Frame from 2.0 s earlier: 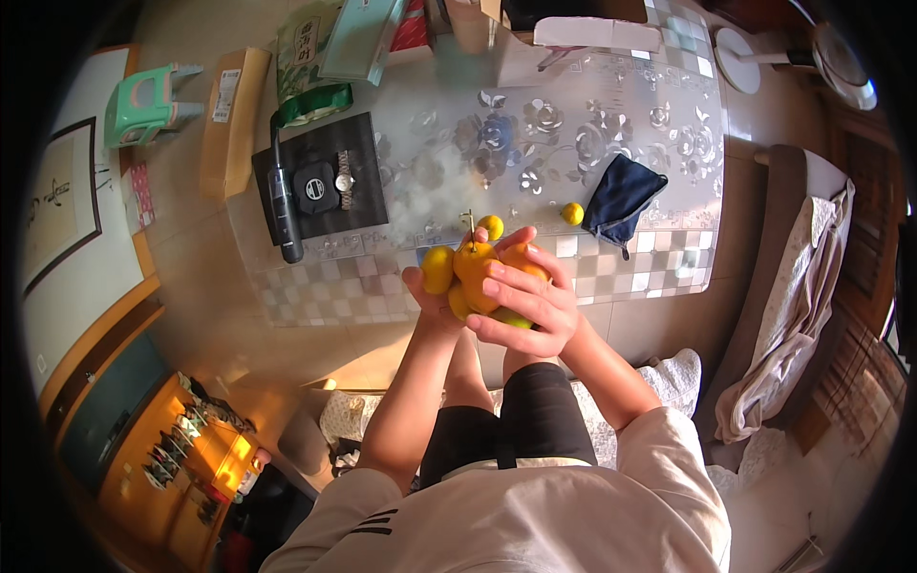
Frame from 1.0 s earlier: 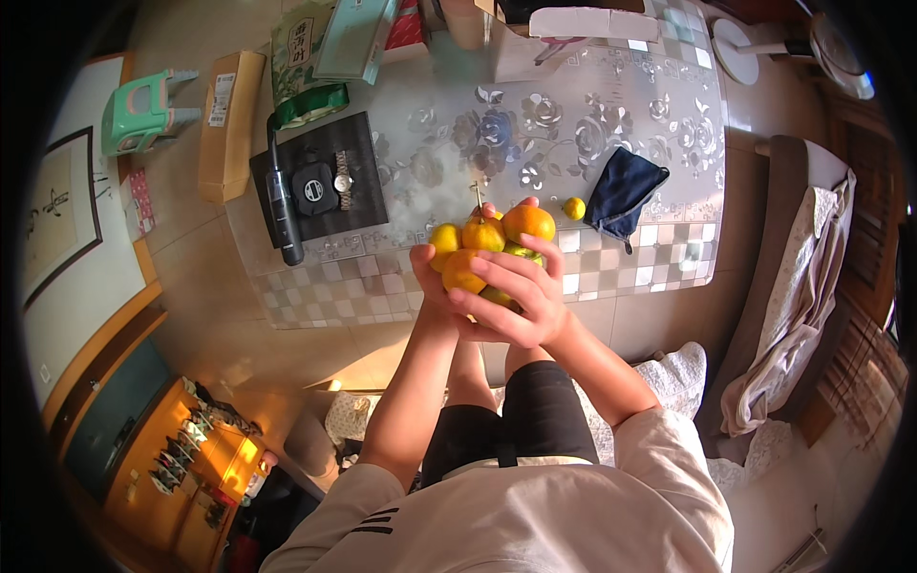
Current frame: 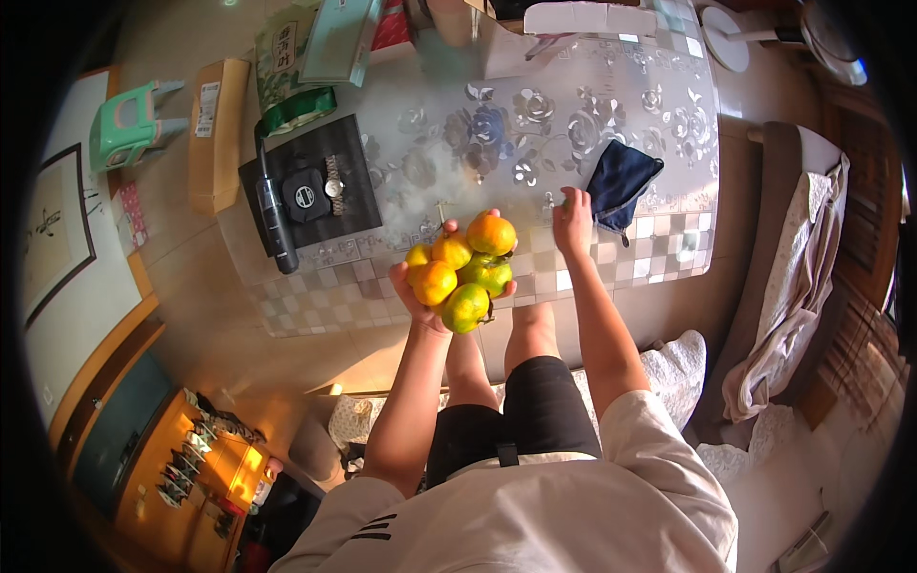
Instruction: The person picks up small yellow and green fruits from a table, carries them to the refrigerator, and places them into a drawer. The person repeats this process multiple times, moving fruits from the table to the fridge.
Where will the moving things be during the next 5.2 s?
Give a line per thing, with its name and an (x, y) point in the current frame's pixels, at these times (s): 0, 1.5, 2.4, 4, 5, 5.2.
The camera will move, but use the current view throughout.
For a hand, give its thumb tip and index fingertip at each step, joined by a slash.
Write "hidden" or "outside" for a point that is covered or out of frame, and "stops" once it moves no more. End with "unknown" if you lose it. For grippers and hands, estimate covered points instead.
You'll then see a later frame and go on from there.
bunch of yellow and green tangerines: (461, 269) (280, 567) (230, 543) (258, 544) (310, 569) outside
small yellow tangerine: hidden (257, 558) (214, 531) (260, 542) (312, 568) (321, 572)
green tangerine: hidden outside (211, 539) (254, 543) (306, 570) outside
left hand: (395, 265)/(448, 224) (278, 549)/(262, 530) (239, 545)/(225, 533) (266, 550)/(262, 545) (317, 571)/(315, 568) outside/(325, 571)
right hand: (555, 210)/(557, 189) outside (219, 543)/(210, 540) (258, 546)/(259, 546) (310, 572)/(310, 572) outside

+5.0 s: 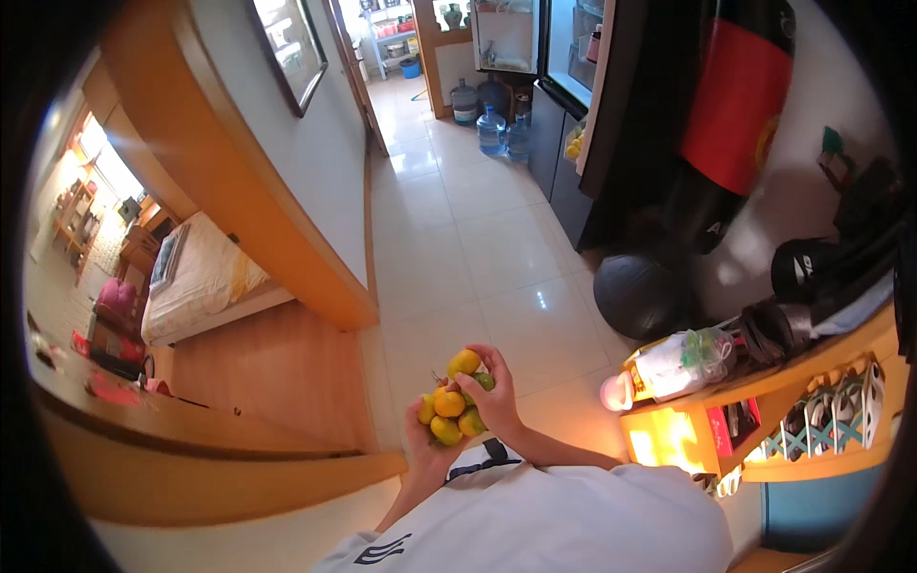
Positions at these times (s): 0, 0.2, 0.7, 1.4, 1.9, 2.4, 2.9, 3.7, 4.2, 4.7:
bunch of yellow and green tangerines: (451, 410) (436, 316) (451, 186) (527, 114) (547, 97) (567, 93) (603, 120) (601, 114) stops
small yellow tangerine: (464, 364) (452, 270) (474, 159) (552, 100) (569, 85) (589, 88) (620, 128) stops
green tangerine: (480, 382) (464, 288) (475, 172) (547, 109) (560, 90) (580, 91) (614, 130) (610, 122) stops
left hand: (418, 397)/(445, 383) (404, 309)/(430, 299) (434, 169)/(455, 173) (516, 100)/(531, 108) (542, 87)/(554, 94) (565, 82)/(575, 90) (605, 108)/(609, 117) (593, 113)/(601, 104) (580, 105)/(589, 98) (584, 113)/(597, 109)
right hand: (463, 373)/(470, 348) (449, 278)/(458, 260) (468, 162)/(482, 157) (547, 101)/(560, 101) (564, 85)/(576, 87) (585, 86)/(595, 91) (619, 126)/(625, 131) (614, 122)/(622, 125) stops

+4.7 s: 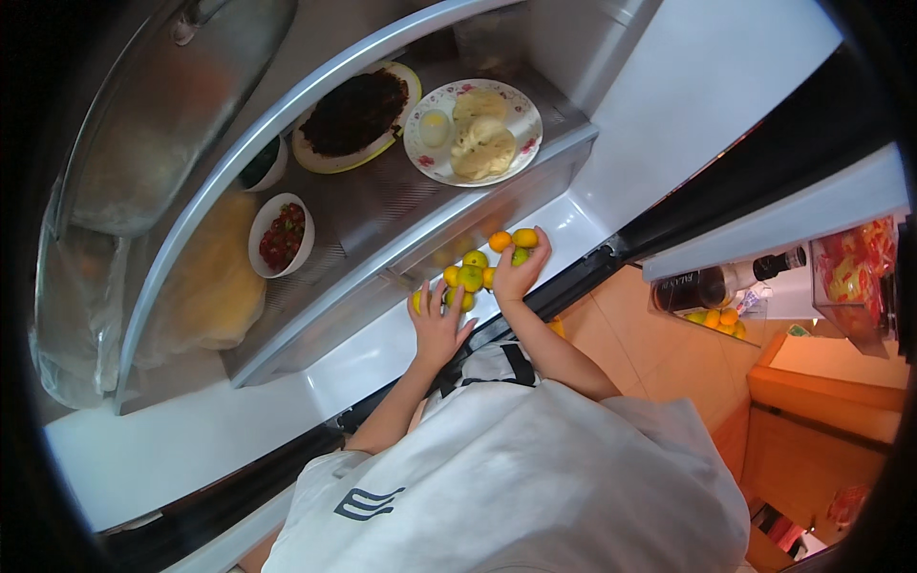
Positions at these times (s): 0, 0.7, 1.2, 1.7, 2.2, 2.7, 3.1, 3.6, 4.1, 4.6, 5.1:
small yellow tangerine: (526, 238) (535, 241) (750, 320) hidden hidden hidden hidden hidden hidden hidden hidden
green tangerine: (520, 255) (539, 259) (747, 341) (748, 307) (735, 301) (735, 301) (735, 301) (735, 301) (735, 301) (735, 301) hidden
orange tangerine: (500, 241) (500, 241) (500, 241) (500, 241) (500, 241) (500, 241) (514, 250) (725, 314) (712, 316) stops
yellow-green tangerine: (420, 301) (484, 302) hidden hidden hidden (479, 297) (470, 341) (543, 315) (866, 407) (808, 347) hidden
left hand: (473, 321)/(461, 288) (482, 300)/(482, 272) (475, 296)/(476, 265) (473, 296)/(474, 265) (469, 286)/(452, 261) (459, 284)/(432, 273) (445, 329)/(408, 322) (463, 300)/(431, 282) (643, 360)/(669, 351) (618, 329)/(640, 312) (454, 315)/(440, 294)
right hand: (512, 245)/(537, 229) (526, 250)/(544, 234) (743, 323)/(763, 325) (737, 300)/(756, 295) (737, 309)/(747, 306) (544, 280)/(543, 265) (508, 261)/(518, 239) (716, 318)/(737, 312) (679, 376)/(701, 333) (721, 324)/(739, 316) (724, 349)/(740, 331)

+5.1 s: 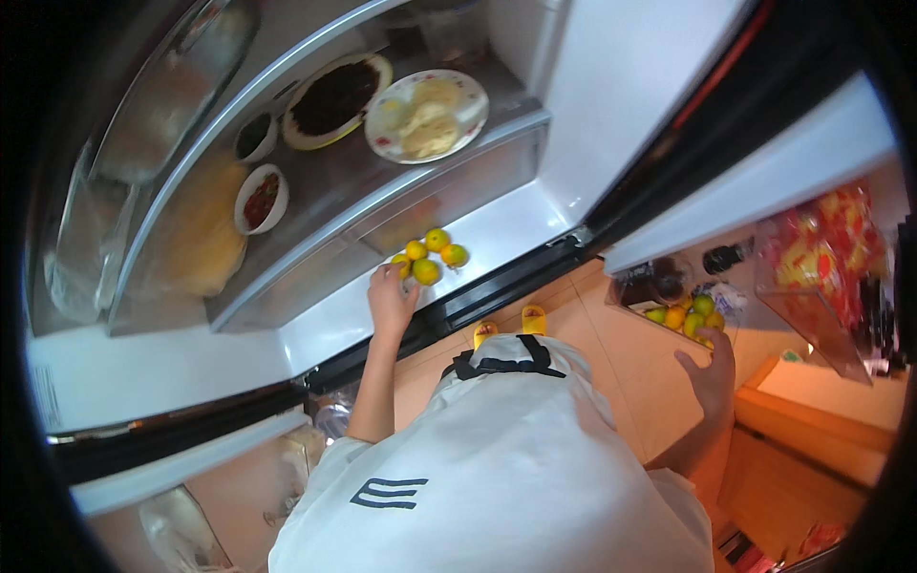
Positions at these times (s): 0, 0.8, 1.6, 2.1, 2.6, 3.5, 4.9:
yellow-orange tangerine: (453, 255) (476, 276) (708, 326) hidden hidden hidden hidden
yellow-green tangerine: (426, 271) (430, 273) (405, 261) (583, 326) (729, 324) (719, 301) (722, 307)
left hand: (415, 286)/(404, 265) (431, 285)/(425, 259) (410, 270)/(394, 245) (553, 333)/(587, 299) (551, 304)/(574, 280) (426, 264)/(426, 237) (434, 268)/(437, 239)
right hand: (683, 352)/(702, 336) (470, 286)/(477, 263) (706, 332)/(715, 322) (583, 368)/(615, 311) (719, 330)/(739, 324) (731, 287)/(740, 280) (736, 304)/(739, 306)

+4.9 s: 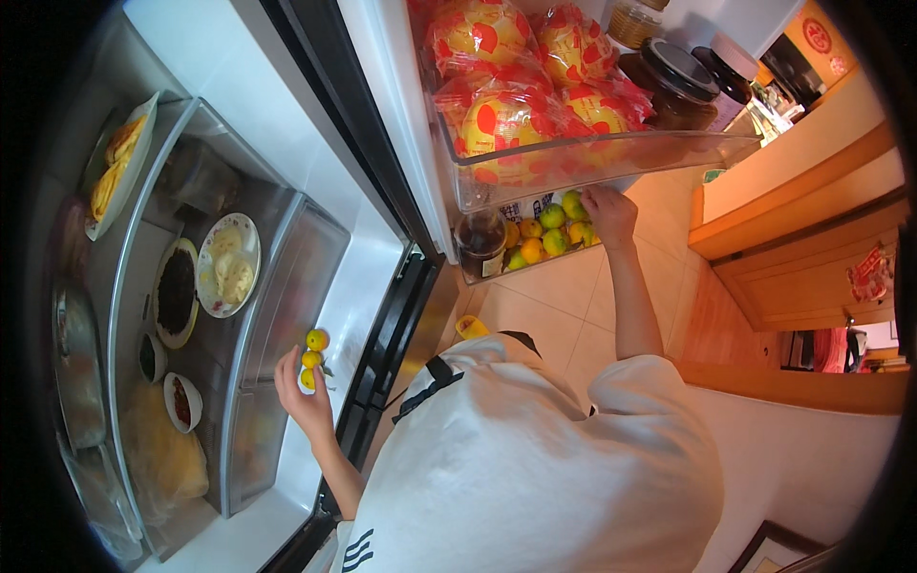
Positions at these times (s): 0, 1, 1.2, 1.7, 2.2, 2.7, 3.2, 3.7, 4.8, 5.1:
greenish-yellow tangerine: (317, 340) (317, 340) (317, 340) (317, 340) (317, 340) (317, 340) (317, 340) (315, 341) (532, 229) hidden
small yellow tangerine: (312, 360) (312, 360) (312, 360) (312, 360) (312, 360) (312, 360) (312, 360) (312, 360) (347, 327) (459, 335)
yellow tangerine with stem: (309, 378) (309, 378) (309, 378) (309, 378) (309, 378) (309, 378) (309, 378) (311, 376) (347, 349) (377, 345)
left hand: (313, 369)/(296, 348) (304, 371)/(288, 354) (304, 374)/(288, 356) (306, 370)/(289, 352) (309, 370)/(293, 353) (308, 370)/(291, 353) (315, 398)/(283, 392) (322, 360)/(298, 371) (363, 327)/(338, 313) (462, 339)/(459, 309)
right hand: (586, 190)/(590, 189) (538, 197)/(539, 187) (541, 193)/(542, 186) (549, 188)/(555, 188) (516, 214)/(511, 202) (512, 210)/(513, 199) (562, 269)/(569, 273) (336, 346)/(313, 336) (524, 244)/(535, 222) (502, 314)/(502, 287)

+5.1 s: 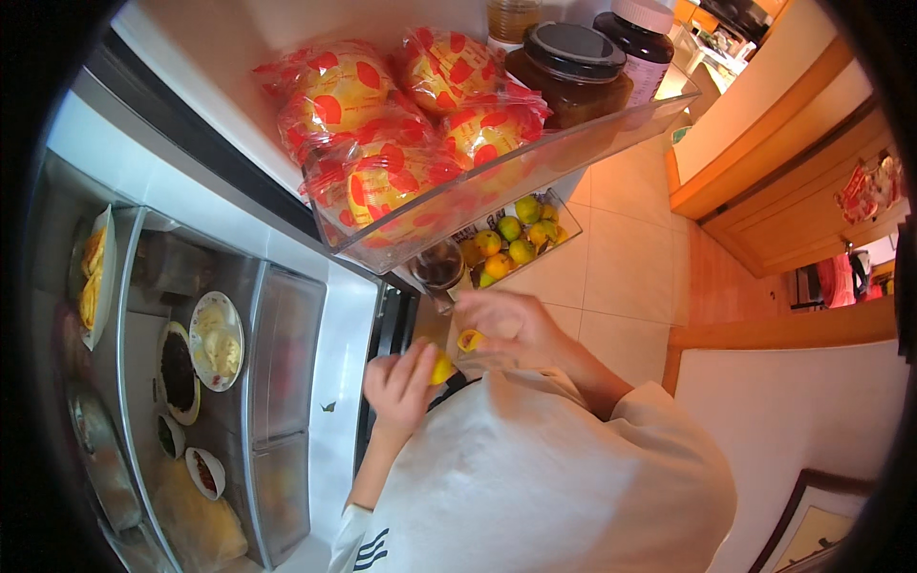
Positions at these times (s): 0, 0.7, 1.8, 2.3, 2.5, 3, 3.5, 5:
small yellow tangerine: (437, 367) hidden (511, 231) (508, 233) (508, 233) (508, 233) hidden hidden
yellow tangerine with stem: (367, 389) (446, 358) (448, 367) (516, 286) (567, 225) (560, 230) (562, 210) hidden
left hand: (442, 369)/(428, 344) (452, 328)/(454, 315) (441, 343)/(457, 329) (450, 332)/(486, 321) (450, 335)/(474, 319) (440, 332)/(456, 312) (393, 415)/(382, 396) outside
right hand: (472, 340)/(467, 313) (510, 239)/(505, 220) (498, 261)/(508, 229) (524, 292)/(522, 272) (569, 223)/(575, 210) (564, 234)/(572, 224) (583, 103)/(583, 97) (349, 452)/(348, 451)

